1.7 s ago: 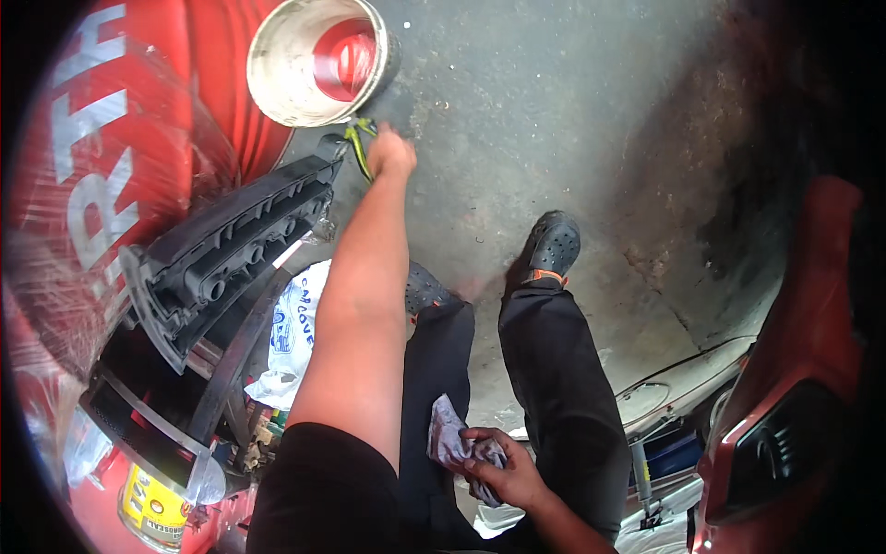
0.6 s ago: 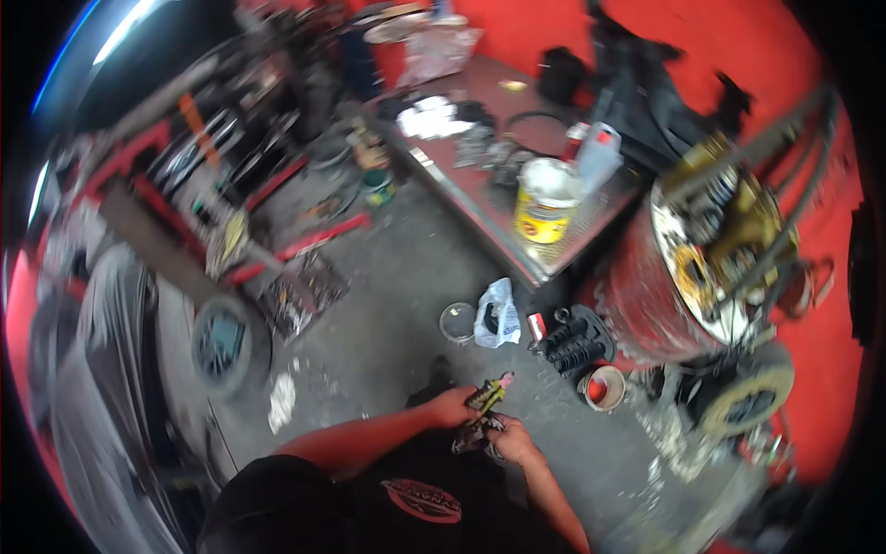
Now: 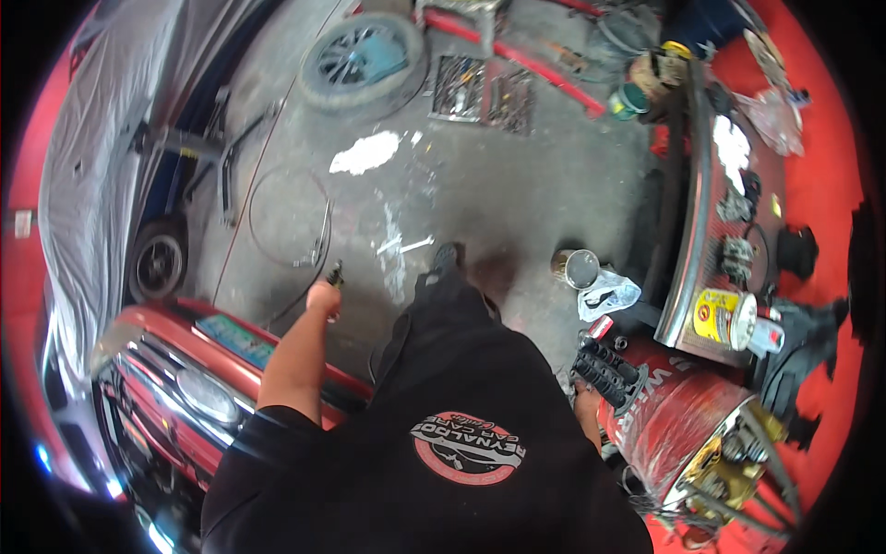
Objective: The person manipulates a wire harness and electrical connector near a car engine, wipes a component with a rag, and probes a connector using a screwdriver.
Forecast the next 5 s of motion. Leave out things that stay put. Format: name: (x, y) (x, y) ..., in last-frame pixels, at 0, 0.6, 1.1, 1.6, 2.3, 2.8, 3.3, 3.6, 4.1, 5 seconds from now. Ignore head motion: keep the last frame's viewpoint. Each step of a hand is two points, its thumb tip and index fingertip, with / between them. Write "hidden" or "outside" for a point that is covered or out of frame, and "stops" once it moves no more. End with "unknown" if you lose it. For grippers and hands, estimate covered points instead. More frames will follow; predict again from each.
green and black handled pliers: (335, 276) (369, 333) (394, 376) (307, 262) (323, 130) (447, 122) (476, 91) stops
dirty grey rag: (581, 347) (602, 299) (574, 244) (581, 343) (503, 263) (446, 127) (441, 137) hidden hidden hidden
left hand: (341, 293)/(337, 289) (376, 347)/(366, 340) (398, 386)/(392, 385) (309, 275)/(304, 271) (316, 136)/(314, 133) (445, 115)/(440, 113) (432, 181)/(426, 184) (434, 179)/(428, 183) (433, 171)/(427, 174) (442, 139)/(439, 141)
right hand: (579, 382)/(583, 381) (614, 288)/(612, 290) (575, 220)/(579, 220) (575, 319)/(583, 319) (512, 247)/(521, 254) (457, 127)/(460, 130) (443, 128)/(442, 126) (440, 119)/(441, 117) (441, 113)/(441, 112) (444, 105)/(446, 103)

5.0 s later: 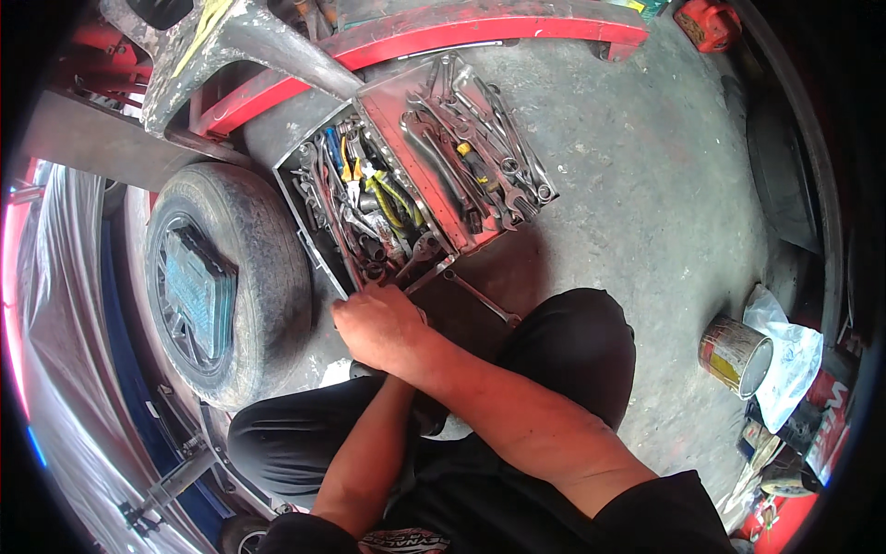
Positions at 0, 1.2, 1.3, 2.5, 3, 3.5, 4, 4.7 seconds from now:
green and black handled pliers: (388, 195) (388, 195) (388, 195) (388, 195) (377, 190) (361, 211) (358, 220) (358, 220)
dirty grey rag: hidden (409, 361) (408, 362) (345, 209) (406, 259) (344, 306) (406, 305) (410, 297)
left hand: (411, 327)/(410, 324) (498, 288)/(492, 302) (499, 288)/(493, 302) (419, 263)/(376, 192) (441, 357)/(403, 288) (365, 386)/(336, 336) (419, 396)/(404, 330) (422, 378)/(421, 323)
right hand: (353, 332)/(352, 320) (409, 375)/(412, 351) (410, 374)/(412, 350) (439, 139)/(362, 168) (381, 219)/(400, 180) (342, 243)/(380, 210) (336, 300)/(348, 256) (341, 267)/(368, 219)

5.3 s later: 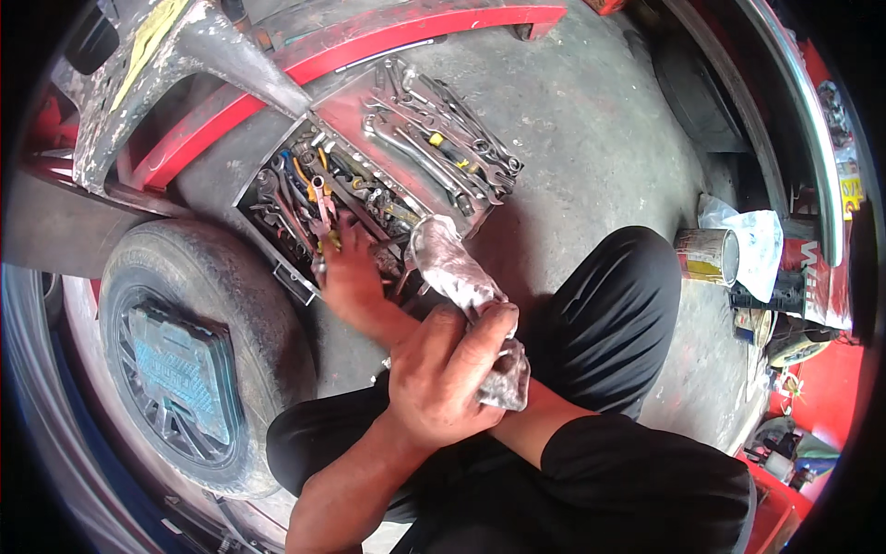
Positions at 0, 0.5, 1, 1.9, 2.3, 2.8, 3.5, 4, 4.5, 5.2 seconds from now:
dirty grey rag: (468, 298) (450, 274) (436, 242) (586, 374) hidden hidden hidden hidden hidden hidden
left hand: (506, 353)/(509, 306) (511, 341)/(514, 270) (508, 312)/(504, 236) (606, 459)/(594, 396) outside unknown
right hand: (324, 268)/(329, 231) (316, 234)/(328, 216) (371, 219)/(364, 218) (589, 360)/(567, 368) outside unknown

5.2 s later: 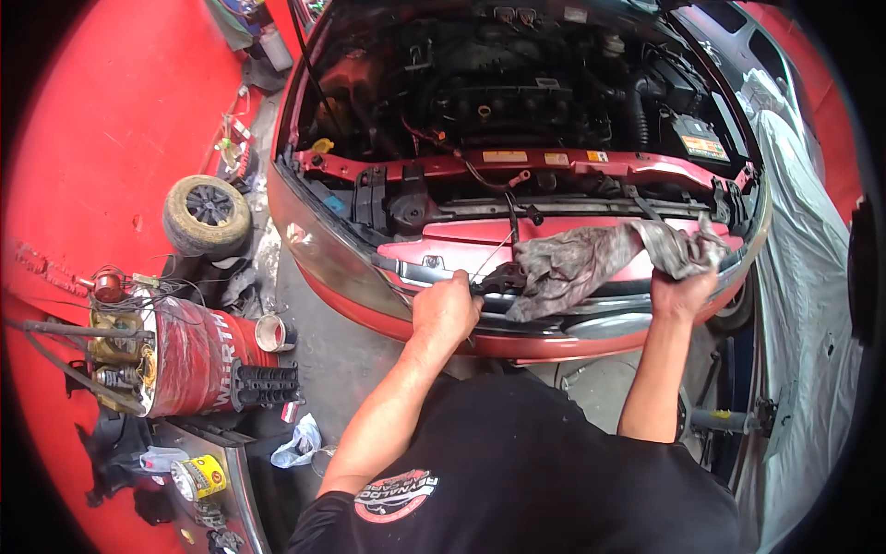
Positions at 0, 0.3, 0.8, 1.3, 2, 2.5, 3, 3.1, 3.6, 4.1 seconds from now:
dirty grey rag: (609, 260) (553, 280) (520, 261) (526, 254) stops
thin long screwdriver: (487, 260) (472, 257) (473, 259) (475, 260) (481, 275) (476, 264) (473, 269) (473, 270) (470, 274) (416, 256)
wire harness with metal bracket and connectors: (507, 270) (505, 279) (522, 277) (540, 266) (540, 259) (546, 254) (535, 264) (535, 267) (538, 256) (487, 234)
left hand: (475, 303)/(459, 290) (467, 309)/(451, 301) (497, 306)/(476, 301) (500, 283)/(505, 303) (520, 315)/(511, 324) (514, 307)/(507, 319) (496, 333)/(488, 344) (493, 334)/(489, 347) (483, 299)/(474, 306) (453, 297)/(474, 289)
right hand: (711, 244)/(700, 223) (601, 254)/(600, 242) (586, 237)/(584, 224) (549, 261)/(526, 272) (557, 262)/(532, 286) (545, 315)/(531, 318) (510, 320)/(496, 321) (508, 317)/(494, 320) (545, 275)/(528, 278) (522, 256)/(503, 235)

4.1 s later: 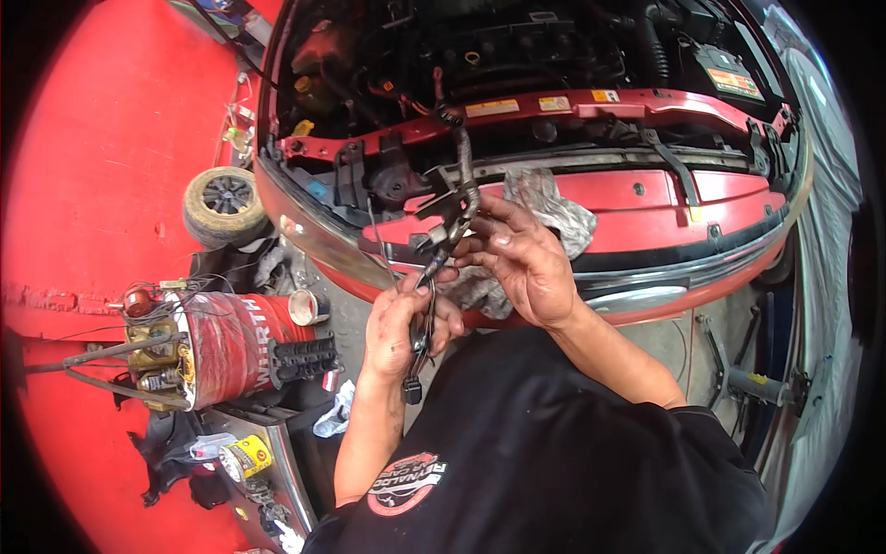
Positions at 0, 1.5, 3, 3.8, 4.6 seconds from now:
thin long screwdriver: (381, 247) (393, 332) (347, 292) (396, 306) hidden
wire harness with metal bracket and connectors: (454, 215) (403, 275) (423, 292) (445, 278) (415, 288)
left hand: (424, 289)/(453, 274) (424, 360)/(465, 350) (345, 325)/(343, 301) (400, 360)/(382, 311) (425, 384)/(395, 349)
right hand: (501, 237)/(478, 211) (382, 228)/(377, 238) (413, 312)/(422, 281) (436, 333)/(413, 267) (415, 329)/(394, 279)

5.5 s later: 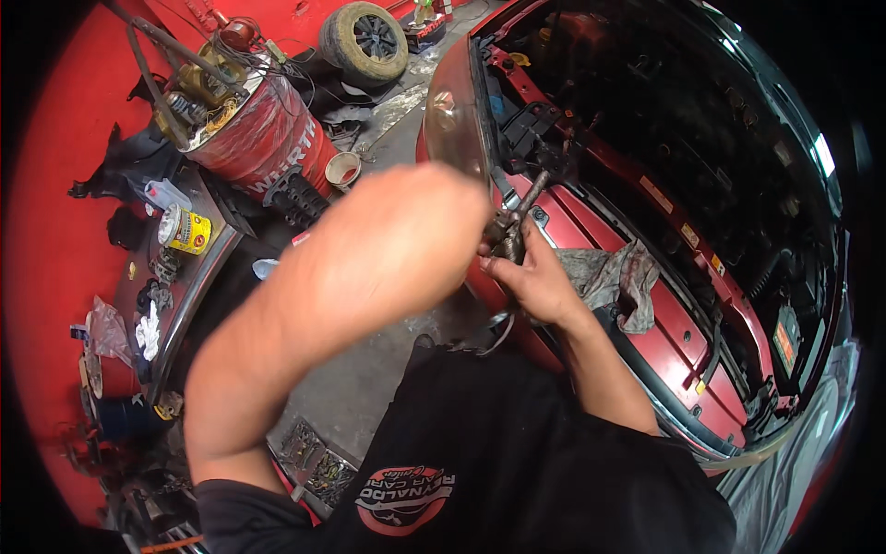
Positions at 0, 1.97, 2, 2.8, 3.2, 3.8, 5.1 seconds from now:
thin long screwdriver: hidden (481, 209) (481, 211) (463, 203) (441, 231) (413, 268) (406, 218)
wire harness with metal bracket and connectors: (508, 233) (500, 255) (499, 256) (498, 258) (526, 261) (544, 251) (552, 239)
left hand: (444, 232)/(469, 217) (484, 243)/(477, 245) (484, 243)/(478, 245) (476, 234)/(470, 237) (439, 242)/(427, 252) (402, 299)/(405, 291) (450, 249)/(457, 236)
right hand: (488, 258)/(489, 221) (512, 248)/(512, 249) (511, 248)/(510, 248) (512, 245)/(497, 243) (549, 249)/(517, 237) (563, 253)/(533, 224) (512, 312)/(493, 311)

